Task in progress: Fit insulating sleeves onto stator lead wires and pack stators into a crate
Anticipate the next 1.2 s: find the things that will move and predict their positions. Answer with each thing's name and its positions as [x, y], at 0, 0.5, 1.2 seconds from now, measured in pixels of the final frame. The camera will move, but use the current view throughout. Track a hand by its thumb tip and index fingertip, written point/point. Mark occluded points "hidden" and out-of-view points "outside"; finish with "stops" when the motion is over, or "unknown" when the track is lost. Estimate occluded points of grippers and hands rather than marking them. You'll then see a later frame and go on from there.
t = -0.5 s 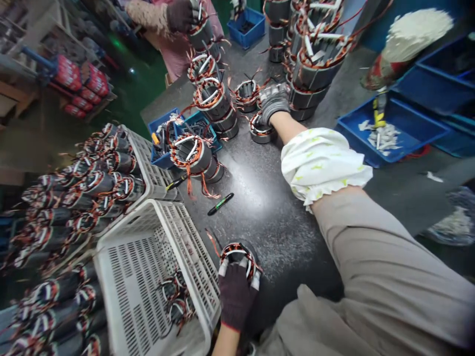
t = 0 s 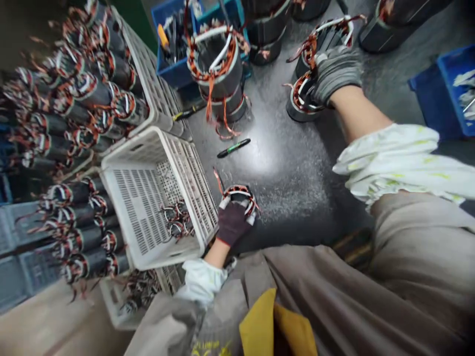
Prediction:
copper-wound stator: [304, 99] [285, 188] [286, 195]
copper-wound stator: [324, 51] [302, 152] [298, 152]
right hand: [309, 81]/[319, 80] [288, 177]/[290, 159] [267, 211]/[269, 195]

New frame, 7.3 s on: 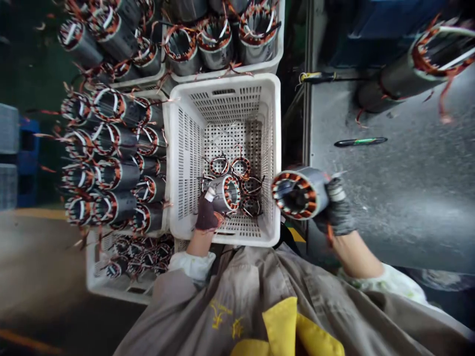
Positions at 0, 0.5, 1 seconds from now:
copper-wound stator: [301, 193] [238, 138] [230, 144]
right hand: [322, 175]/[308, 173] [221, 149]/[224, 145] [225, 145]/[225, 138]

